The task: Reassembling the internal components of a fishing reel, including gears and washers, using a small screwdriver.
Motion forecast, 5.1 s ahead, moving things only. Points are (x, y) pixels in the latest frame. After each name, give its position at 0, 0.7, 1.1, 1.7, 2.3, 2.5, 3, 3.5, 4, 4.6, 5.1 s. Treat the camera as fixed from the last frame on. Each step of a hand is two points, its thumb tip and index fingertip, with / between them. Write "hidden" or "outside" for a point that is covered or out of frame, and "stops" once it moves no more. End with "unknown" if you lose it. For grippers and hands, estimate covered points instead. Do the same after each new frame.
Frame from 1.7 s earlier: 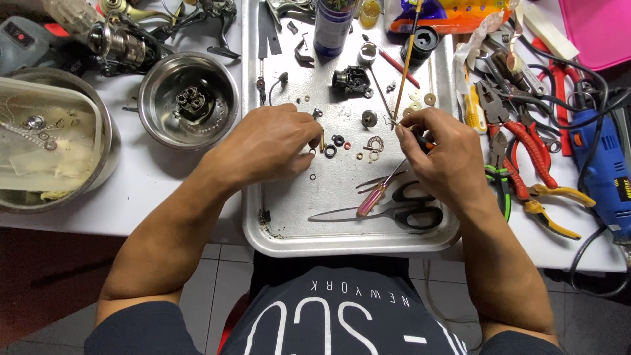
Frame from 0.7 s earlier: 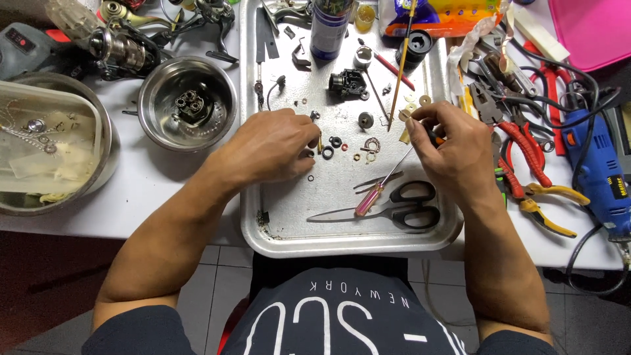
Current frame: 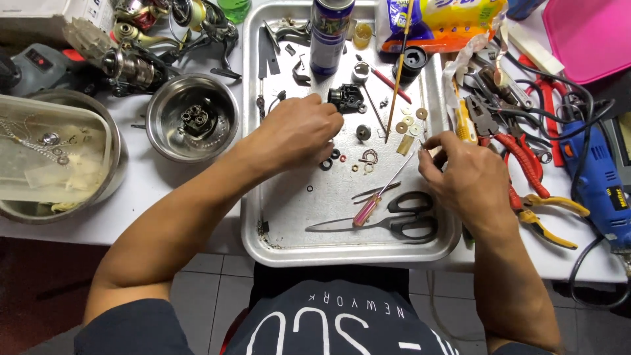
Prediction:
small steel bowl: (192, 118) (192, 118) (192, 118) (192, 118) (196, 118) (202, 122) (276, 165) (326, 188) (312, 185) stops
small yellow and black screwdriver: (436, 159) (429, 170) (425, 171) (420, 167) stops
cluster of metal bearings: (195, 119) (195, 119) (195, 119) (195, 119) hidden hidden hidden hidden (312, 178) stops
left hand: (327, 144)/(327, 132) (289, 91)/(270, 99) (215, 148)/(187, 178) (236, 178)/(206, 74) (229, 177)/(225, 72) (232, 180)/(232, 80) (289, 234)/(315, 126) (332, 258)/(364, 151) (301, 172)/(303, 150) (301, 180)/(303, 159) (301, 180)/(302, 164)
right hand: (425, 155)/(432, 151) (418, 168)/(437, 165) (412, 168)/(437, 161) (413, 162)/(430, 147) (405, 171)/(421, 152) (406, 171)/(422, 152) (403, 171)/(421, 153) (381, 166)/(396, 147) (337, 177)/(333, 157) (333, 179)/(323, 160) (331, 178)/(322, 164)

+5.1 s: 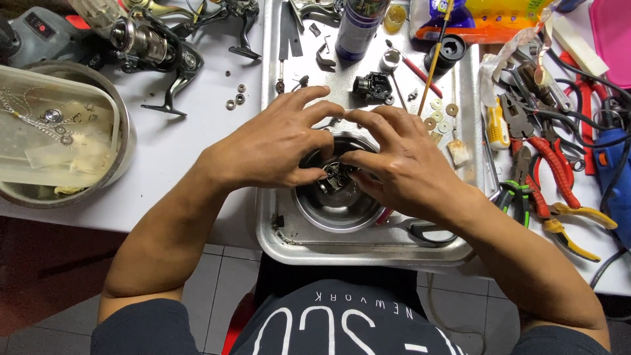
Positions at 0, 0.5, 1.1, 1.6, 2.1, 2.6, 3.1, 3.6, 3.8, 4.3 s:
small round metal bearing: hidden hidden (357, 163) (364, 161) (365, 154) (362, 152) (365, 155) (365, 160) (369, 162) (371, 171)
left hand: (322, 175)/(323, 158) (326, 176)/(321, 153) (352, 171)/(353, 160) (357, 172)/(360, 159) (360, 161)/(356, 152) (357, 157)/(345, 158) (355, 156)/(360, 153) (357, 161)/(361, 159) (361, 164)/(361, 163) (361, 177)/(363, 155)
right hand: (354, 175)/(346, 160) (352, 176)/(350, 160) (357, 167)/(363, 154) (363, 168)/(370, 147) (372, 160)/(376, 151) (371, 160)/(379, 160) (374, 164)/(373, 155) (375, 167)/(374, 160) (381, 169)/(375, 160) (383, 174)/(371, 168)

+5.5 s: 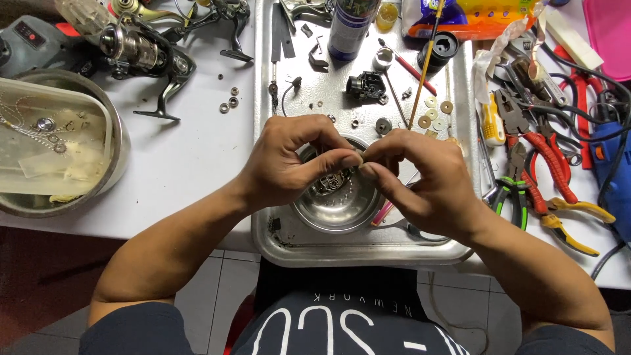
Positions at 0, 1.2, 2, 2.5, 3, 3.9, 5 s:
small round metal bearing: (360, 160) (363, 165) (362, 162) (369, 156) (365, 158) (355, 133) (365, 163)
left hand: (355, 160)/(350, 158) (362, 178)/(360, 157) (358, 177)/(354, 156) (361, 177)/(356, 143) (361, 173)/(363, 148) (344, 136)/(355, 123) (362, 175)/(369, 148)
right hand: (364, 170)/(365, 159) (373, 163)/(367, 171) (375, 173)/(373, 153) (377, 168)/(370, 158) (377, 166)/(366, 164) (381, 143)/(377, 158) (374, 174)/(382, 177)

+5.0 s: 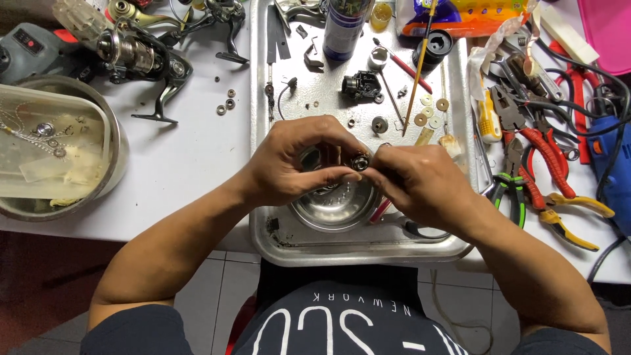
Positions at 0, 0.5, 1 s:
small round metal bearing: (360, 162) (358, 156) (346, 138)
left hand: (357, 174)/(362, 146) (353, 166)/(362, 143) (343, 151)/(344, 131)
right hand: (370, 172)/(378, 176) (363, 175)/(366, 173) (361, 172)/(363, 146)

